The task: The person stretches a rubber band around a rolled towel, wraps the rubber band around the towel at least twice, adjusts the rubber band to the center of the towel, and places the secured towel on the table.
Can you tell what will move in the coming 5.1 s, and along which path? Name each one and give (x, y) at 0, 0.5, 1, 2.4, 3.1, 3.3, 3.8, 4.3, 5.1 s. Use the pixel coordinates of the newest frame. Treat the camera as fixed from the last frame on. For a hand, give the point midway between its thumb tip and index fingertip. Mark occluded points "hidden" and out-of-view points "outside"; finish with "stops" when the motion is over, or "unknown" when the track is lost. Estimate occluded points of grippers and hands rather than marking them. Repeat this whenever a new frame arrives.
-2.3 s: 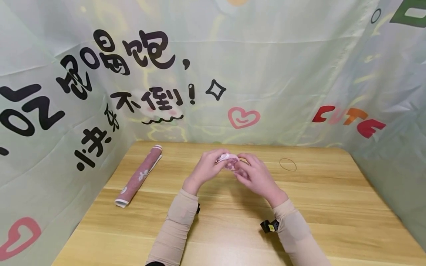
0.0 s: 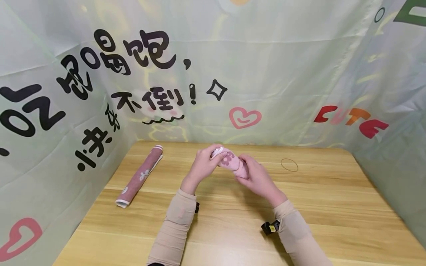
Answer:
left hand: (229, 152) (233, 153) (235, 158) (236, 160) (232, 155) (232, 154) (234, 152) (236, 160) (231, 160)

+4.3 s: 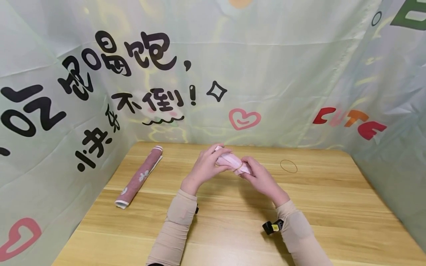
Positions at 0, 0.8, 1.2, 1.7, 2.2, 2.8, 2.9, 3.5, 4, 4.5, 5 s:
right hand: (244, 168) (239, 173) (239, 179) (240, 174) (244, 169) (244, 167) (244, 168) (239, 172) (235, 171) (237, 174) (236, 175)

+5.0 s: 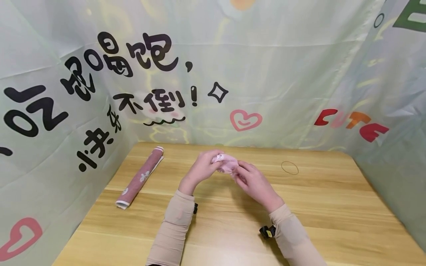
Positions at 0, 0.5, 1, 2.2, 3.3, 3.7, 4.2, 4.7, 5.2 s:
light pink rolled towel: (231, 166) (232, 168) (234, 168) (233, 170) (235, 166) (237, 166) (239, 168) (237, 168) (233, 167)
thin brown rubber band: (234, 171) (236, 172) (239, 172) (236, 173) (239, 170) (241, 170) (244, 170) (240, 170) (236, 171)
left hand: (229, 159) (230, 161) (229, 160) (227, 156) (227, 153) (235, 161) (236, 165) (233, 165) (232, 164)
right hand: (237, 177) (239, 177) (242, 173) (240, 182) (245, 171) (249, 171) (252, 171) (248, 170) (241, 173)

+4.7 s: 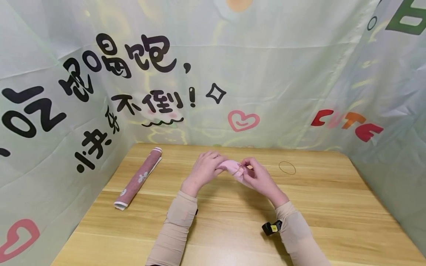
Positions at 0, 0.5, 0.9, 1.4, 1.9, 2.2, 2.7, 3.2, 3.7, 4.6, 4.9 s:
right hand: (246, 171) (239, 173) (239, 177) (239, 173) (243, 171) (244, 170) (244, 168) (240, 171) (236, 172) (239, 175) (240, 169)

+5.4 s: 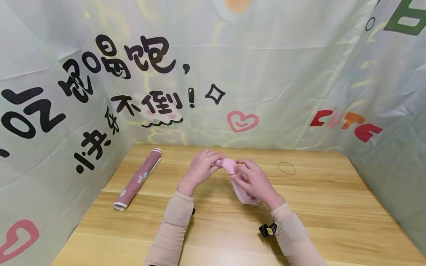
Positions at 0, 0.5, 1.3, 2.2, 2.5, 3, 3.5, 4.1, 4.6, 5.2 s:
left hand: (227, 161) (225, 161) (231, 159) (231, 164) (230, 167) (231, 169) (232, 170) (233, 167) (235, 166) (231, 164)
right hand: (238, 176) (239, 170) (245, 169) (243, 173) (243, 170) (238, 174) (240, 177) (242, 173) stops

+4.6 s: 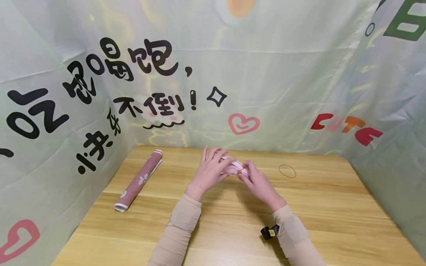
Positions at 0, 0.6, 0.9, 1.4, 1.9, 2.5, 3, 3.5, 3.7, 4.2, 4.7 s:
left hand: (236, 168) (233, 165) (232, 165) (232, 166) (226, 161) (229, 163) (228, 162) (232, 161) (235, 163) (233, 165) (231, 167)

